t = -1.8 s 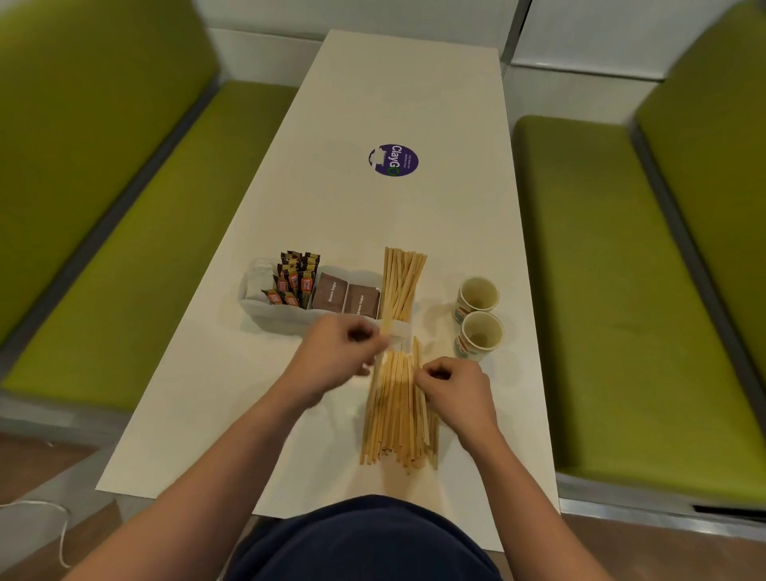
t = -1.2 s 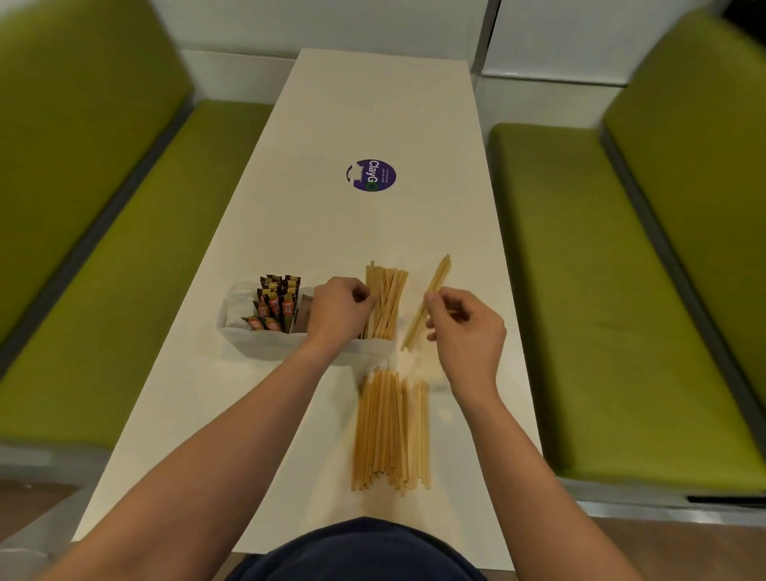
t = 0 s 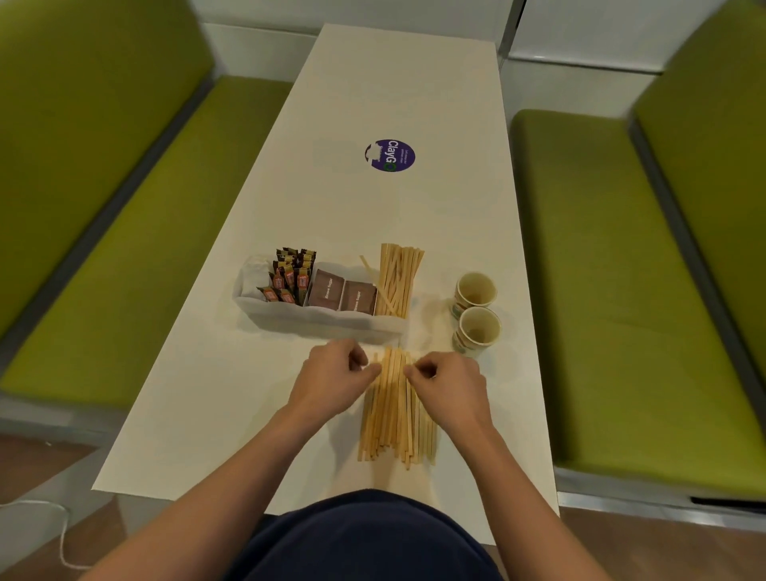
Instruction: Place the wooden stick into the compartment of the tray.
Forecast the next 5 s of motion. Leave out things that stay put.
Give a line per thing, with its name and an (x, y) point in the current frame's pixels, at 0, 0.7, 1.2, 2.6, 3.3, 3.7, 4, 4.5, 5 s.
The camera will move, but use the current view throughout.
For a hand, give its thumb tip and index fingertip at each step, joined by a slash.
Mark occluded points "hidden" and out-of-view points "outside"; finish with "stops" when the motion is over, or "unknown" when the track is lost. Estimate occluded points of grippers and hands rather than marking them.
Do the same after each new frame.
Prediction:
small bunch of wooden sticks: hidden (370, 397) (389, 282) hidden hidden hidden hidden hidden hidden
small bunch of wooden sticks: hidden (410, 402) (422, 382) hidden hidden hidden hidden hidden hidden
left hand: (381, 362)/(367, 364) (375, 384)/(372, 395) (391, 274)/(390, 282) (374, 283)/(361, 274) (386, 270)/(374, 252) (382, 268)/(384, 280) (373, 269)/(371, 281) (384, 349)/(374, 352) (374, 393)/(370, 401)
right hand: (407, 362)/(411, 368) (404, 380)/(409, 391) (422, 366)/(418, 370) (411, 266)/(405, 276) (419, 260)/(414, 252) (415, 263)/(402, 281) (419, 275)/(407, 290) (411, 365)/(417, 368) (404, 379)/(411, 391)

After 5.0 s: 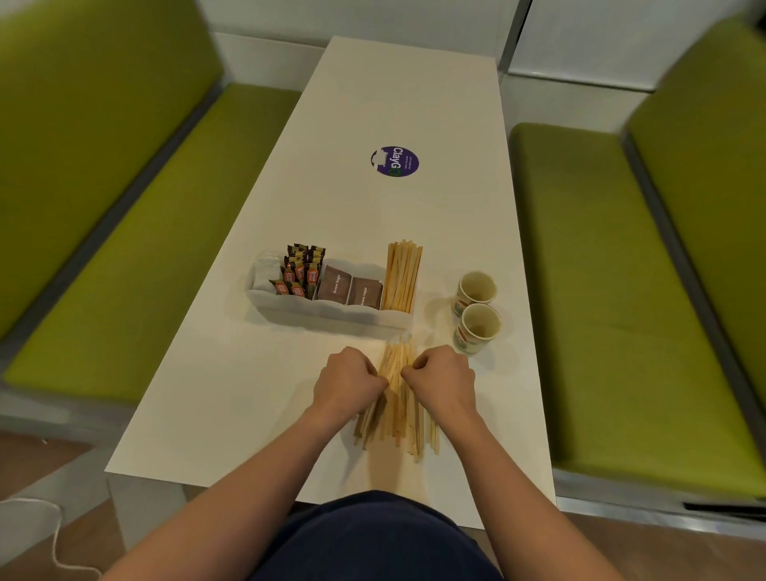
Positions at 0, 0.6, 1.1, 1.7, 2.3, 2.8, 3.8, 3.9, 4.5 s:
small bunch of wooden sticks: (377, 393) (382, 340) (395, 256) hidden hidden hidden hidden hidden hidden
small bunch of wooden sticks: (409, 393) (424, 368) (450, 301) (416, 267) hidden hidden hidden hidden hidden
small bunch of wooden sticks: hidden hidden hidden hidden hidden (379, 396) (390, 252) (394, 229) hidden
small bunch of wooden sticks: hidden hidden hidden hidden hidden (409, 400) (425, 369) (428, 366) (435, 253)
left hand: (380, 384)/(375, 391) (384, 335)/(385, 340) (395, 258)/(396, 263) (387, 281)/(385, 287) (393, 294)/(388, 289) (387, 380)/(377, 380) (391, 257)/(392, 254) (394, 232)/(394, 230) (395, 266)/(390, 271)
right hand: (408, 372)/(414, 383) (425, 359)/(424, 362) (456, 294)/(454, 293) (418, 267)/(416, 269) (421, 286)/(419, 289) (403, 368)/(416, 378) (431, 343)/(429, 346) (436, 334)/(433, 338) (448, 229)/(446, 233)

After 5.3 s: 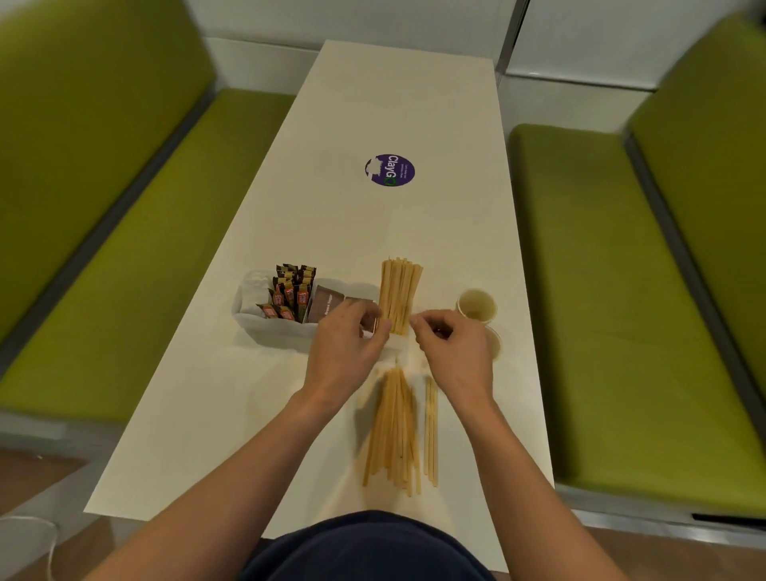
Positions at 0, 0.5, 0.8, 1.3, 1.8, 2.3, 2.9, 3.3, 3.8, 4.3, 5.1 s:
small bunch of wooden sticks: hidden (378, 417) (369, 415) (362, 424) (391, 260) hidden hidden hidden hidden hidden hidden
small bunch of wooden sticks: hidden (406, 424) (408, 425) (415, 424) (416, 399) (436, 294) (407, 287) hidden hidden hidden hidden
left hand: (389, 319)/(381, 317) (381, 413)/(373, 414) (373, 409)/(372, 411) (367, 416)/(368, 419) (386, 264)/(390, 265) (380, 305)/(381, 300) (386, 304)/(391, 289) (394, 298)/(391, 284) (377, 344)/(380, 334) (376, 275)/(360, 265) (382, 325)/(376, 328)
right hand: (417, 316)/(414, 319) (404, 401)/(412, 404) (410, 405)/(409, 418) (412, 405)/(412, 422) (419, 395)/(410, 399) (442, 284)/(439, 283) (409, 284)/(405, 287) (407, 300)/(404, 303) (419, 345)/(414, 341) (431, 386)/(433, 375) (429, 400)/(435, 391)

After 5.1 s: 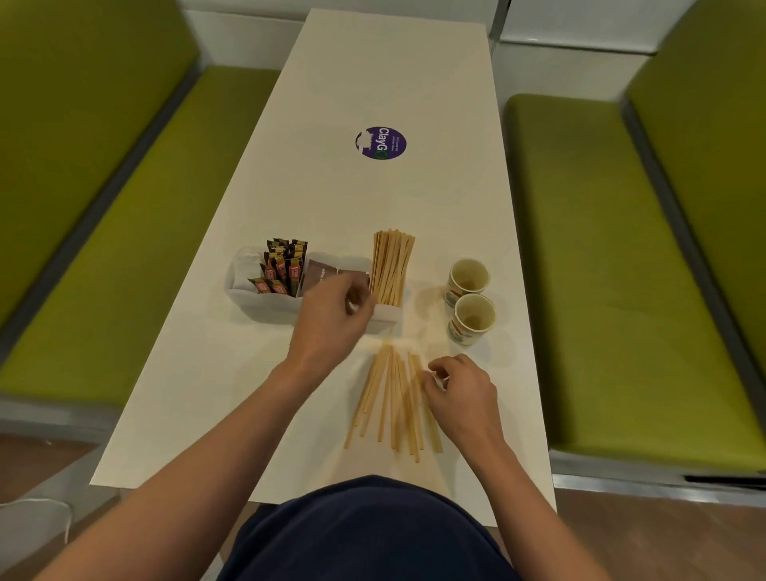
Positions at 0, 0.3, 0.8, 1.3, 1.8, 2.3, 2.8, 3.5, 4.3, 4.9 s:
small bunch of wooden sticks: hidden hidden (370, 384) (368, 239) hidden hidden hidden hidden hidden hidden
small bunch of wooden sticks: hidden hidden (425, 397) (421, 355) (434, 243) hidden hidden hidden hidden hidden
small bunch of wooden sticks: hidden hidden hidden (366, 395) (366, 395) (366, 395) (366, 395) (366, 395) (374, 368) (376, 363)
small bunch of wooden sticks: hidden hidden hidden hidden (422, 406) (422, 406) (422, 406) (422, 406) (414, 381) (415, 371)
left hand: (374, 295)/(368, 298) (387, 379)/(370, 373) (367, 386)/(365, 382) (367, 246)/(368, 240) (381, 270)/(378, 263) (372, 265)/(369, 255) (378, 254)/(388, 246) (361, 266)/(359, 267) (350, 378)/(353, 384) (344, 371)/(356, 365)
right hand: (424, 368)/(430, 361) (412, 375)/(425, 376) (417, 379)/(422, 385) (424, 334)/(421, 333) (445, 227)/(443, 227) (409, 259)/(409, 260) (407, 250)/(395, 248) (402, 272)/(410, 267) (423, 389)/(420, 399) (422, 380)/(426, 374)

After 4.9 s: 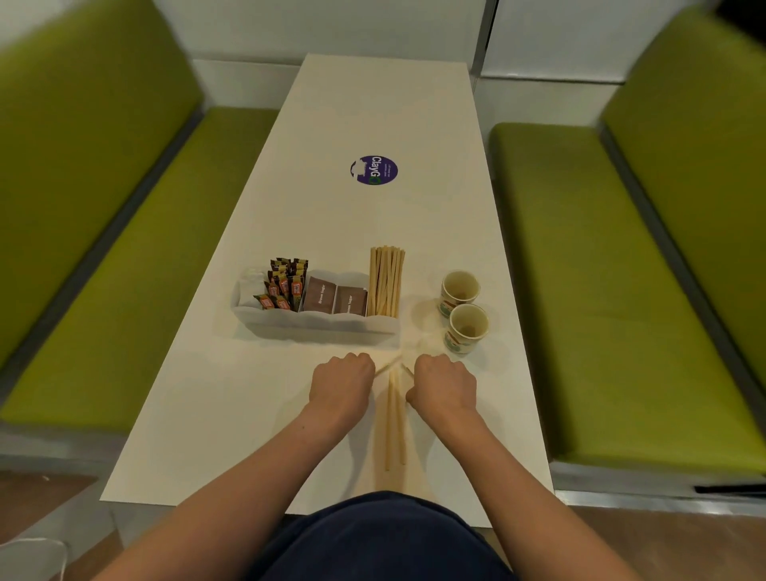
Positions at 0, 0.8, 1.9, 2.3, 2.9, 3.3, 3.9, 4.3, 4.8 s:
small bunch of wooden sticks: (376, 373) (341, 359) hidden hidden hidden hidden hidden hidden hidden
small bunch of wooden sticks: (413, 377) (393, 265) hidden hidden hidden hidden hidden hidden hidden
wooden stick: (388, 424) (388, 424) (388, 424) (388, 424) (388, 424) (388, 424) (388, 424) (373, 392) (374, 383)
wooden stick: (400, 419) (400, 419) (400, 419) (400, 419) (400, 419) (400, 419) (400, 419) (406, 412) (403, 381)
left hand: (346, 381)/(357, 375) (335, 364)/(343, 357) (376, 292)/(374, 278) (370, 273)/(360, 243) (371, 275)/(372, 285) (356, 283)/(357, 299) (384, 376)/(374, 367) (367, 402)/(368, 391) (351, 393)/(357, 389)
right hand: (421, 387)/(424, 381) (396, 259)/(397, 256) (405, 271)/(417, 254) (403, 259)/(408, 247) (400, 263)/(385, 272) (398, 278)/(389, 291) (400, 375)/(408, 370) (401, 385)/(409, 388) (409, 381)/(412, 384)

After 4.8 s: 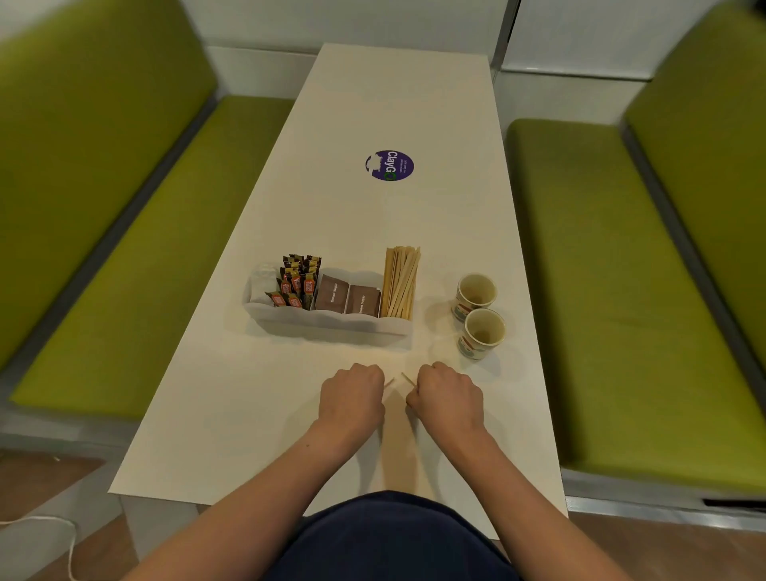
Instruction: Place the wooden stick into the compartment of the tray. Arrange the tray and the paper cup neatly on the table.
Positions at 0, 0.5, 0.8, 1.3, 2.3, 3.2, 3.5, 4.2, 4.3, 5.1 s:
white compartment tray: (329, 310) (329, 310) (329, 310) (329, 310) (329, 310) (329, 310) (318, 301) (312, 214) (312, 203) (309, 202)
wooden stick: (385, 386) (384, 276) (393, 264) hidden hidden hidden hidden hidden hidden hidden
wooden stick: (414, 385) (429, 387) (435, 360) (416, 272) hidden hidden hidden hidden hidden hidden
left hand: (361, 396)/(367, 391) (384, 276)/(387, 268) (394, 261)/(396, 254) (384, 284)/(389, 273) (382, 276)/(385, 283) (312, 289)/(291, 241) (278, 322)/(223, 278) (278, 226)/(264, 198) (278, 212)/(266, 190) (263, 211)/(224, 177)
right hand: (421, 385)/(424, 388) (426, 366)/(419, 352) (440, 343)/(443, 337) (426, 261)/(427, 257) (414, 266)/(398, 267) (393, 312)/(429, 284) (376, 324)/(414, 287) (368, 234)/(396, 207) (364, 221)/(390, 197) (354, 217)/(394, 187)

